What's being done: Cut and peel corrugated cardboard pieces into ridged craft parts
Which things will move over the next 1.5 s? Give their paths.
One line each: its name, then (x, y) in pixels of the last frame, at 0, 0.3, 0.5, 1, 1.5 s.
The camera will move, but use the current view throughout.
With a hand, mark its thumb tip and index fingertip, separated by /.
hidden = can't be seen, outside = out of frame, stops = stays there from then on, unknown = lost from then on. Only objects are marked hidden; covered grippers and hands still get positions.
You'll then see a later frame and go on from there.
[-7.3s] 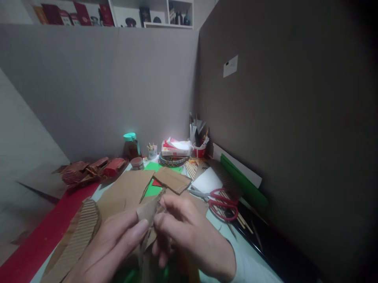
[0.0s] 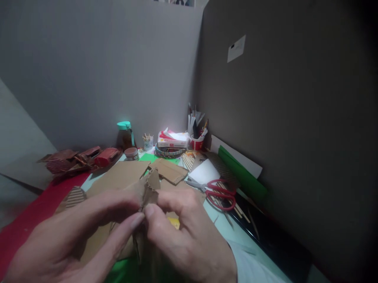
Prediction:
brown corrugated cardboard piece: (144, 211) (141, 223) (139, 231) (135, 229) (135, 228)
right hand: (146, 210)/(157, 233) (144, 215)/(157, 238) (144, 214)/(158, 244) (138, 233)/(157, 242) (137, 224)/(152, 239)

